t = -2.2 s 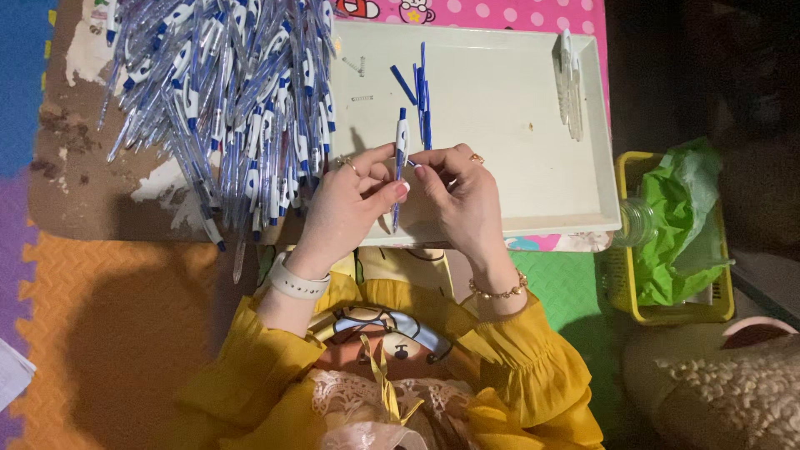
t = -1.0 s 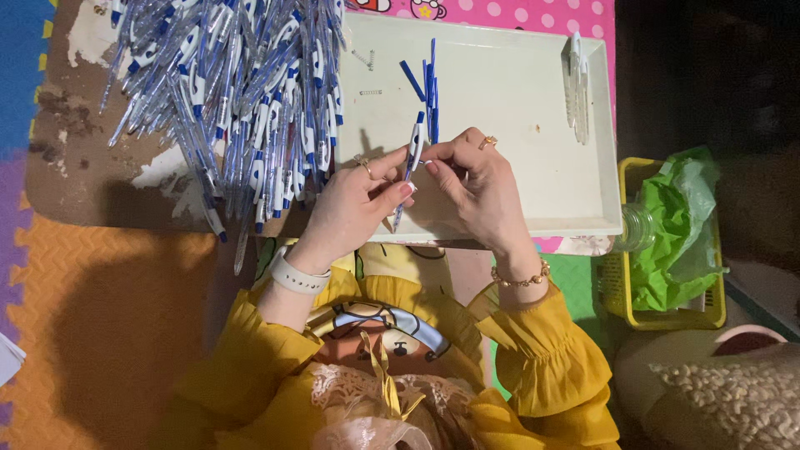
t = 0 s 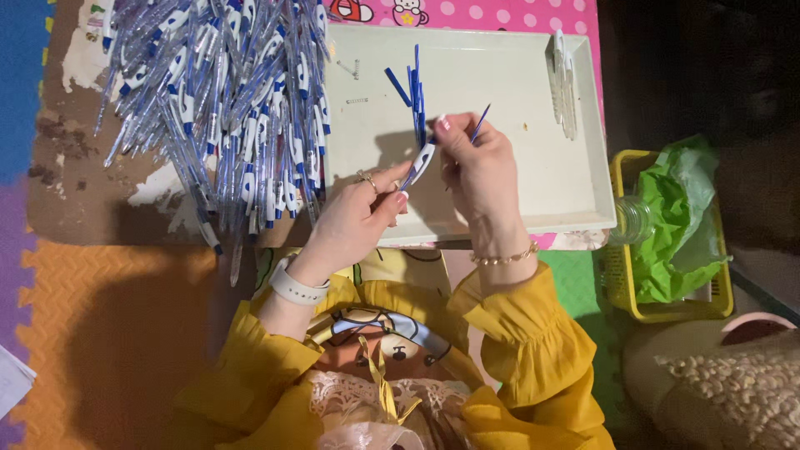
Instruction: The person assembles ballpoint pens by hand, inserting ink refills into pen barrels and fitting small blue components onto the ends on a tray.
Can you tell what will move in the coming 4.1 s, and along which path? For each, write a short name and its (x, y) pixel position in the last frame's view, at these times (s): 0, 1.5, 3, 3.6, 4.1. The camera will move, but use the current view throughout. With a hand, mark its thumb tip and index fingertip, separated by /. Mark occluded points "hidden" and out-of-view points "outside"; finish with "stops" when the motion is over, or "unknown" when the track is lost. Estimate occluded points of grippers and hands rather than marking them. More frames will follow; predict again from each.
clear pen barrel with white grip: (411, 176) (384, 162) (364, 142) (324, 134) (446, 150)
thin blue poking stick: (479, 125) (480, 95) (461, 133) (397, 88) (459, 161)
blue ink refill: hidden (449, 130) (433, 129) (461, 133) (461, 133)
left hand: (400, 200)/(412, 165) (378, 181)/(391, 150) (358, 139)/(338, 78) (305, 132)/(280, 82) (426, 223)/(434, 184)
right hand: (442, 116)/(438, 128) (508, 63)/(500, 71) (398, 134)/(380, 133) (394, 102)/(376, 85) (429, 159)/(425, 172)

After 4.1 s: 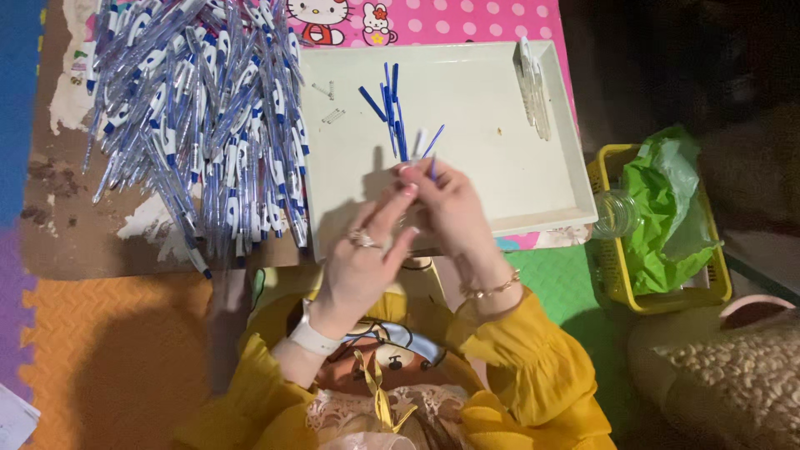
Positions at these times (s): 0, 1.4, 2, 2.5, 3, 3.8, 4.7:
clear pen barrel with white grip: (414, 160) (515, 98) stops
clear pen barrel with white grip: hidden hidden (350, 201) (362, 180) (377, 182) (376, 186) (370, 184)
thin blue poking stick: (432, 169) (425, 173) (412, 190) (399, 187) (388, 185) (386, 185) (426, 148)
blue pen plunger: hidden hidden (310, 220) (345, 130) (370, 136) (371, 141) (390, 151)
left hand: (406, 231)/(408, 193) (291, 167)/(264, 164) (337, 217)/(334, 207) (370, 182)/(377, 175) (382, 198)/(380, 168) (379, 200)/(380, 168) (368, 196)/(375, 172)
right hand: (403, 169)/(402, 182) (396, 173)/(406, 177) (383, 191)/(382, 167) (410, 178)/(399, 179) (389, 189)/(386, 177) (391, 189)/(384, 180) (397, 149)/(396, 146)

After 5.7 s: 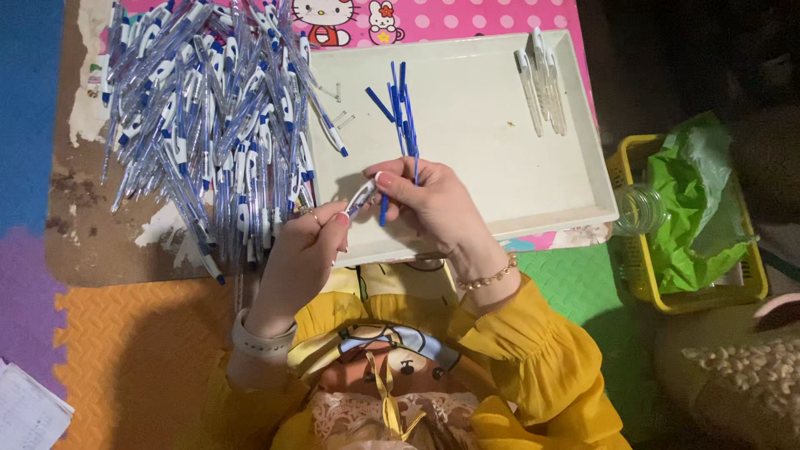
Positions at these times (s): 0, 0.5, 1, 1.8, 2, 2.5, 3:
clear pen barrel with white grip: (351, 209) (353, 188) (321, 203) (338, 195) (351, 191) (324, 173) (326, 197)
thin blue poking stick: (416, 169) (423, 173) (462, 160) (427, 105) (424, 121) (417, 159) (387, 148)
blue ink refill: hidden hidden (387, 174) (409, 135) (412, 131) (412, 131) hidden
blue pen plunger: (384, 207) (389, 210) (419, 184) (415, 89) stops
left hand: (337, 221)/(355, 230) (352, 173)/(336, 205) (312, 211)/(319, 206) (334, 205)/(342, 190) (349, 177)/(344, 183) (326, 164)/(312, 176) (318, 210)/(327, 190)
right hand: (381, 180)/(375, 176) (392, 182)/(375, 181) (428, 157)/(423, 164) (400, 105)/(397, 121) (394, 144)/(361, 173) (382, 177)/(374, 168) (369, 149)/(355, 139)

